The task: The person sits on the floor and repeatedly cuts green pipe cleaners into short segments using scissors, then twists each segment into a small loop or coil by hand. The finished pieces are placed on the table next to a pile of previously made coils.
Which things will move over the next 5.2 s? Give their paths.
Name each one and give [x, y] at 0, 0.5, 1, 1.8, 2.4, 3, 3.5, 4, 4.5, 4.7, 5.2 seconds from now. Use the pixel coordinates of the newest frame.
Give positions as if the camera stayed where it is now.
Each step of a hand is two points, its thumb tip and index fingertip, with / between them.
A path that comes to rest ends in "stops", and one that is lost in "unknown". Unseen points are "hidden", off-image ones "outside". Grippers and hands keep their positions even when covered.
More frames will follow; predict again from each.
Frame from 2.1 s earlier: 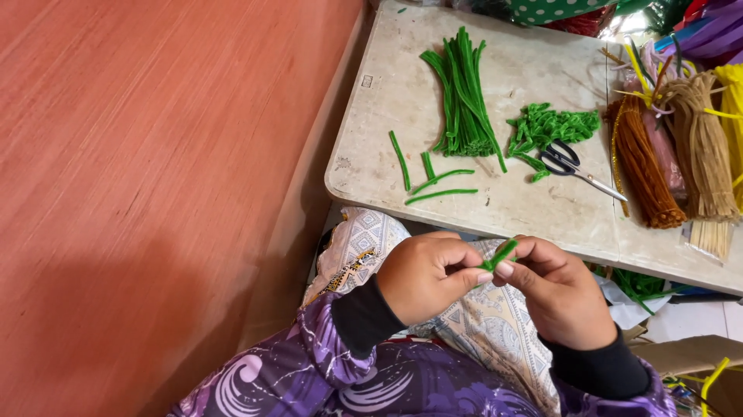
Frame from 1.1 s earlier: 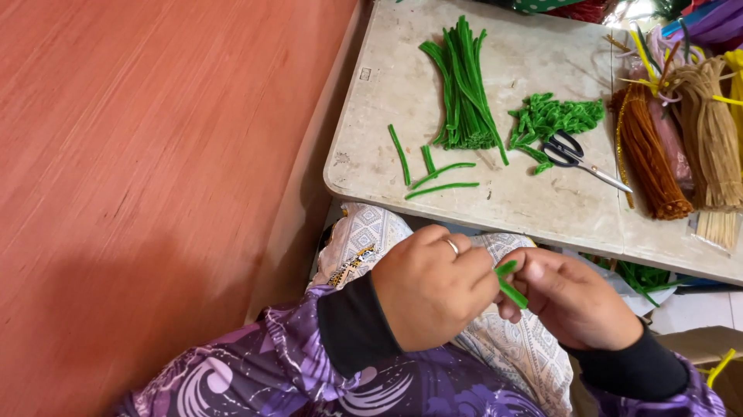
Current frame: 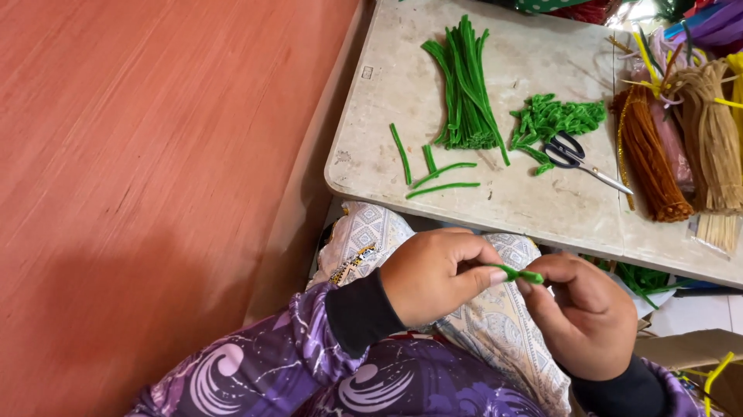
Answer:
twisted green pipe cleaner piece: [517, 275] [509, 287] [511, 312] [521, 306] [510, 305] [503, 312] [496, 296] [501, 302] [498, 308] [503, 302] [488, 299]
left hand: [502, 272]/[497, 277] [493, 280]/[491, 282] [497, 304]/[490, 309] [499, 294]/[498, 293] [498, 292]/[494, 309] [488, 303]/[469, 306] [491, 287]/[485, 308] [492, 297]/[467, 304] [493, 296]/[486, 315] [491, 294]/[466, 307] [479, 293]/[463, 308]
right hand: [525, 279]/[527, 281] [554, 263]/[505, 271] [509, 304]/[511, 313] [513, 291]/[503, 312] [515, 310]/[507, 302] [508, 309]/[496, 320] [497, 304]/[503, 295] [507, 293]/[512, 318] [506, 319]/[509, 307] [542, 283]/[503, 299] [497, 309]/[504, 310]

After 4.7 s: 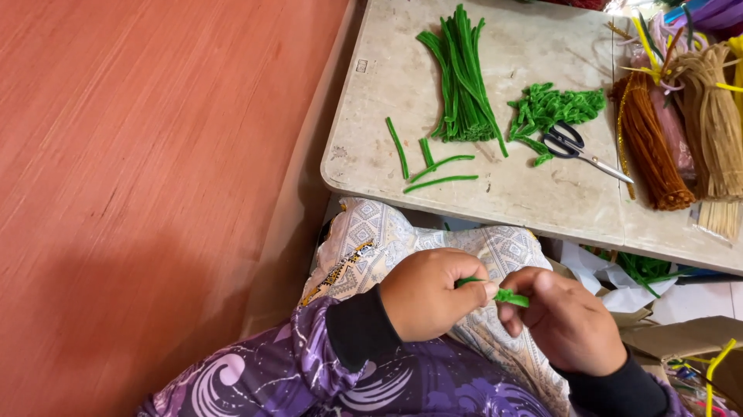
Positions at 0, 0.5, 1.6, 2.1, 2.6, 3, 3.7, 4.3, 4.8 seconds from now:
twisted green pipe cleaner piece: [504, 295] [488, 293] [495, 258] [506, 267] [498, 285] [498, 266] [494, 257] [487, 260] [496, 262]
left hand: [491, 287]/[466, 301] [480, 287]/[463, 302] [484, 246]/[490, 252] [491, 245]/[529, 250] [502, 261]/[512, 289] [492, 246]/[509, 251] [492, 237]/[504, 243] [491, 238]/[496, 247] [498, 244]/[508, 250]
right hand: [543, 275]/[504, 291] [498, 302]/[505, 303] [508, 278]/[501, 285] [515, 288]/[503, 287] [501, 305]/[496, 294] [503, 282]/[490, 292] [495, 278]/[481, 289] [490, 280]/[469, 283] [486, 282]/[476, 296]

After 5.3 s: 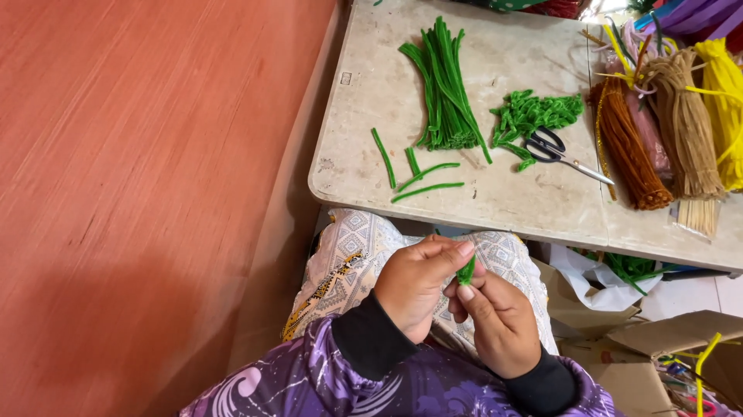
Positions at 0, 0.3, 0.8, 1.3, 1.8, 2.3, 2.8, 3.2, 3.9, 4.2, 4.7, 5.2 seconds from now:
twisted green pipe cleaner piece: [466, 270] [468, 243] [548, 148] [536, 145] stops
long green pipe cleaner segment: [426, 188] [426, 188] [426, 188] [426, 188] [426, 188] [426, 188] [426, 188] [424, 187] [433, 247] [440, 279] [467, 295] [466, 293]
curved green pipe cleaner segment: [426, 170] [426, 170] [426, 170] [426, 170] [436, 174] [449, 164] stops
short green pipe cleaner segment: [414, 161] [414, 161] [414, 161] [414, 161] [421, 158] [460, 151] hidden hidden [488, 265] [471, 265] [455, 280] [454, 279]
short green pipe cleaner segment: [412, 163] [412, 163] [412, 163] [412, 163] [420, 161] [461, 157] [479, 184] stops
left hand: [469, 247]/[475, 258] [451, 226]/[468, 218] [384, 262]/[402, 262] [383, 263]/[397, 269] [374, 271]/[387, 276] [376, 268]/[389, 273] [376, 264]/[388, 267] [379, 256]/[389, 257] [417, 250]/[429, 255] [439, 270]/[451, 270] [450, 281]/[450, 275] [450, 279]/[449, 278]
right hand: [465, 288]/[448, 295] [472, 270]/[462, 279] [572, 152]/[559, 161] [430, 176]/[416, 156] [432, 172]/[430, 166] [480, 155]/[482, 152] [495, 167]/[491, 169] [457, 197]/[461, 198] [487, 279]/[484, 254] [479, 271]/[473, 261] [466, 288]/[471, 271] [469, 291]/[466, 279]

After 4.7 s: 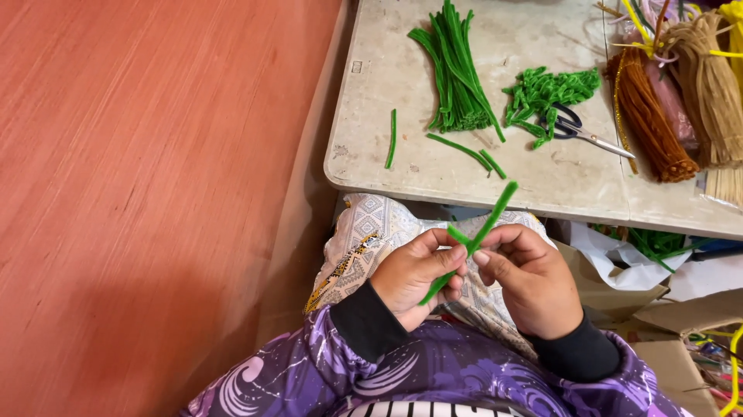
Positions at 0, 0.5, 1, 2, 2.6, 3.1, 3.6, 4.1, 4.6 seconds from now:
long green pipe cleaner segment: [471, 246] [470, 243] [474, 240] [465, 226] stops
right hand: [477, 256]/[482, 239] [480, 259]/[477, 248] [479, 257]/[481, 260] [482, 253]/[477, 252] [507, 238]/[480, 239] [479, 257]/[477, 256] [501, 240]/[472, 246] [481, 252]/[477, 254] [479, 253]/[474, 254]

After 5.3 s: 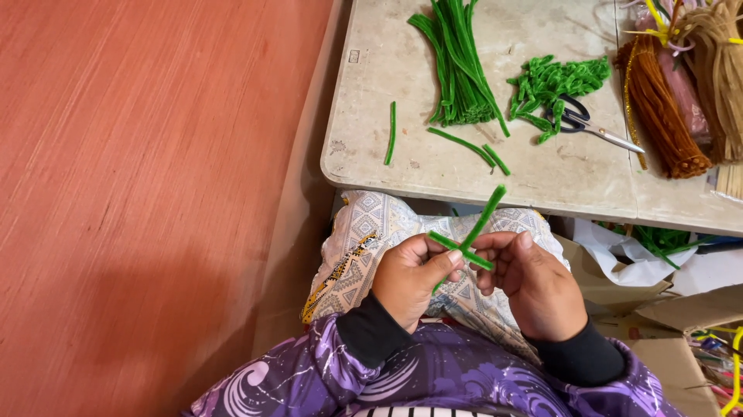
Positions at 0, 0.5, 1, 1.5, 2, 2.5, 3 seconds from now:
long green pipe cleaner segment: [464, 246] [461, 247] [474, 248] [471, 251] [465, 247] [461, 260] [465, 254]
short green pipe cleaner segment: [460, 250] [453, 247] [457, 269] [470, 278] [464, 257] [470, 266] [489, 245]
right hand: [526, 235]/[477, 244] [477, 264]/[471, 255] [473, 271]/[454, 260] [475, 272]/[467, 268] [473, 268]/[470, 253] [481, 270]/[467, 259] [497, 261]/[501, 241]

